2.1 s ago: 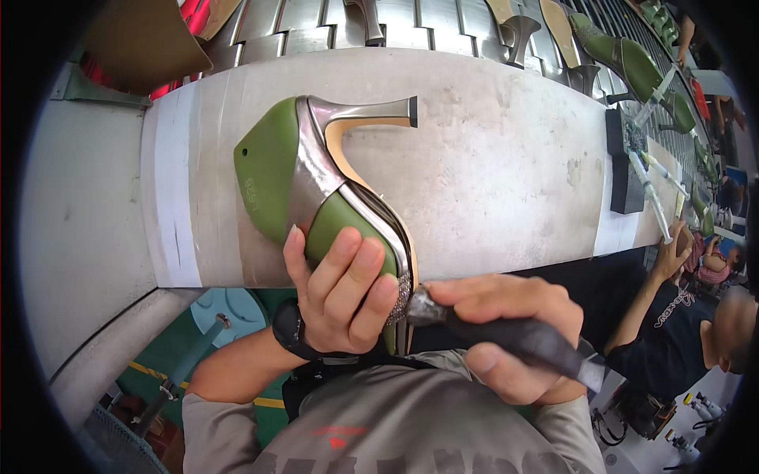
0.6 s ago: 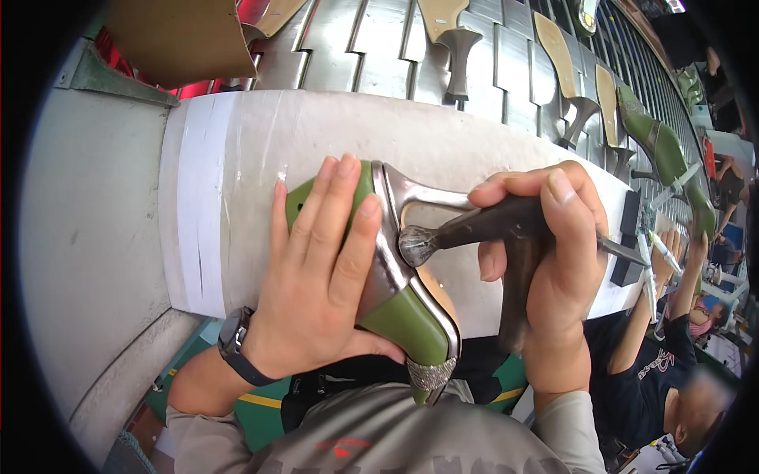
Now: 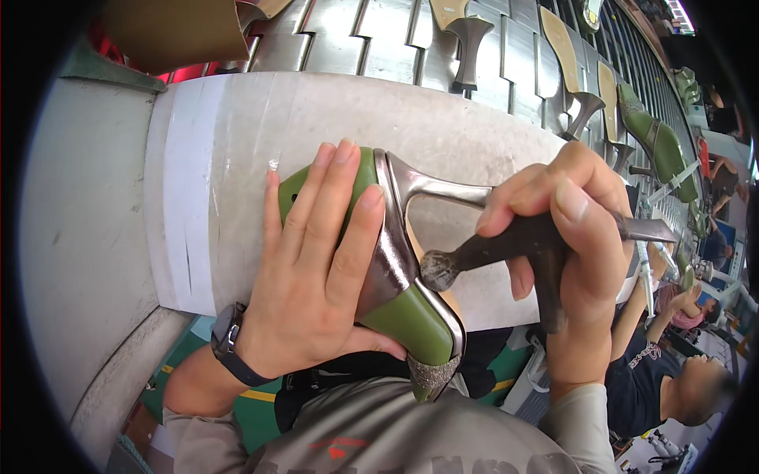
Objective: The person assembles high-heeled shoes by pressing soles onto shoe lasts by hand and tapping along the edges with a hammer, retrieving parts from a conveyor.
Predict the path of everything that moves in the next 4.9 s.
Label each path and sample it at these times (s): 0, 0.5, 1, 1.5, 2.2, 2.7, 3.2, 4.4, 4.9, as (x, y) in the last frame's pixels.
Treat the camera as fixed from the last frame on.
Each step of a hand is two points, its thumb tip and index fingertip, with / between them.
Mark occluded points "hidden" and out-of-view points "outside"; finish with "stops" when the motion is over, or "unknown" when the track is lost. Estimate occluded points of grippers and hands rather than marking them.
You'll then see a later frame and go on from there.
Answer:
green last with silver high-heeled shoe: (389, 263) (395, 290) (385, 300) outside outside stops
dark cobbler's hammer: (534, 239) (566, 244) (545, 208) stops
tan sole with silver heel: (610, 109) (610, 109) (610, 109) (610, 109) (620, 37) outside outside (463, 178) (463, 178)
green last with glued silver upper: (593, 13) (593, 13) (593, 13) (593, 13) (593, 13) (609, 21) (633, 34) (316, 156) (310, 153)
left hand: (413, 345)/(387, 171) (389, 324)/(360, 172) (322, 312)/(262, 200) outside (418, 152)/(425, 86) (416, 168)/(416, 96) (438, 138)/(434, 60) (267, 65)/(338, 52) (240, 74)/(327, 57)
right hand: (569, 170)/(537, 199) (525, 235)/(520, 238) (379, 335)/(401, 230) (603, 138)/(605, 117) (626, 47)/(621, 55) (567, 2)/(603, 11) (634, 20)/(650, 27) (544, 165)/(552, 138) (524, 231)/(470, 256)

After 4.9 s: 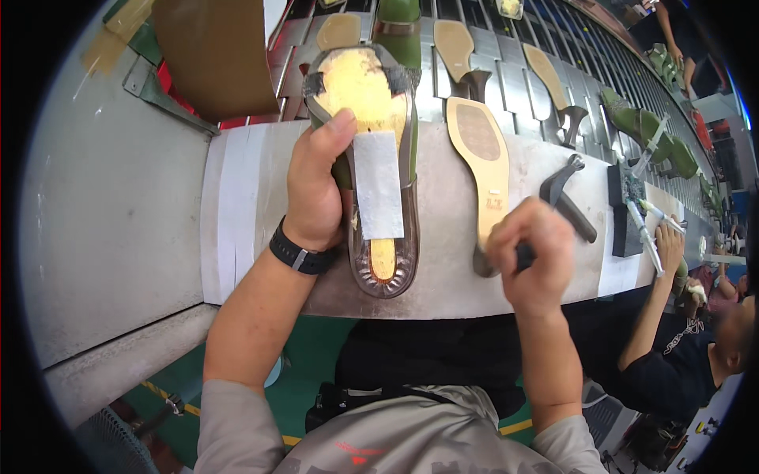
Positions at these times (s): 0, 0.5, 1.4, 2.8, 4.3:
tan sole with silver heel: (486, 178) (474, 178) (490, 304) (482, 208) (413, 428)
green last with glued silver upper: (372, 172) (366, 174) (380, 172) (367, 184) (358, 444)
left hand: (330, 110)/(378, 104) (316, 111)/(367, 105) (355, 117)/(377, 99) (344, 193)/(366, 134) outside/(460, 290)
right hand: (530, 200)/(498, 232) (484, 210)/(488, 243) (524, 380)/(510, 346) (483, 229)/(473, 229) (433, 423)/(394, 417)

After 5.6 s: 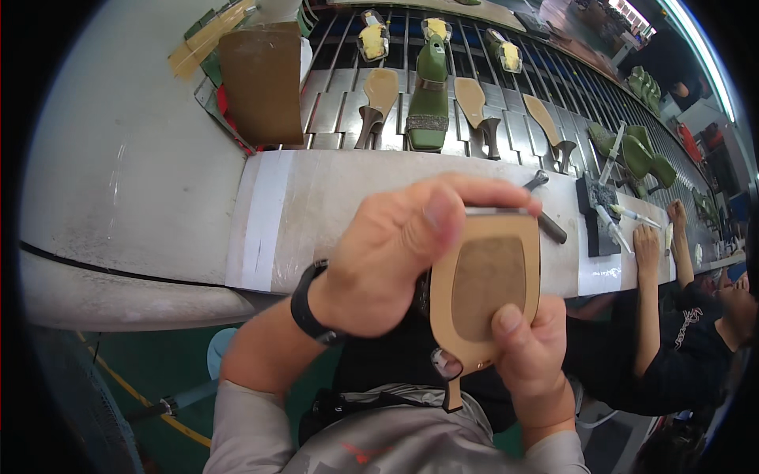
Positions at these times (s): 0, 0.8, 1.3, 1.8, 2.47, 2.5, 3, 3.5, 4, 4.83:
tan sole with silver heel: (484, 296) (481, 301) (398, 361) (332, 322) (405, 204) (413, 200) (424, 194) (474, 265) (417, 282) (378, 286)
green last with glued silver upper: (427, 290) (428, 249) (400, 284) (372, 271) (376, 239) (378, 235) (383, 220) (437, 235) (386, 261) (375, 257)
left hand: (441, 181)/(509, 192) (446, 275)/(486, 200) (382, 317)/(366, 291) (331, 264)/(296, 222) (357, 77)/(401, 69) (364, 70)/(409, 69) (395, 72)/(431, 73) (395, 107)/(446, 135) (381, 165)/(414, 202) unknown
right hand: (502, 307)/(456, 307) (510, 298)/(460, 316) (386, 380)/(395, 374) (363, 343)/(368, 346) (439, 212)/(404, 235) (446, 209)/(409, 232) (442, 200)/(416, 220) (530, 175)/(515, 147) (446, 317)/(463, 275) (394, 279)/(396, 257)

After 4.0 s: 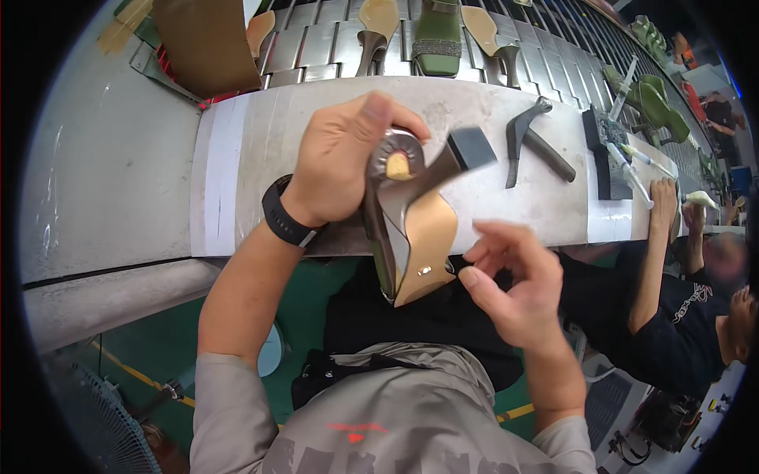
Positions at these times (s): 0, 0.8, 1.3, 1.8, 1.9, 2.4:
tan sole with silver heel: (429, 231) (382, 243) (398, 217) (418, 201) stops
green last with glued silver upper: (389, 207) (375, 204) (367, 202) (385, 205) (386, 205) (387, 212)
right hand: (462, 268)/(480, 218) (402, 230)/(405, 205) (402, 167)/(406, 142) (400, 153)/(436, 171) (396, 151)/(437, 175) (389, 155)/(419, 167)

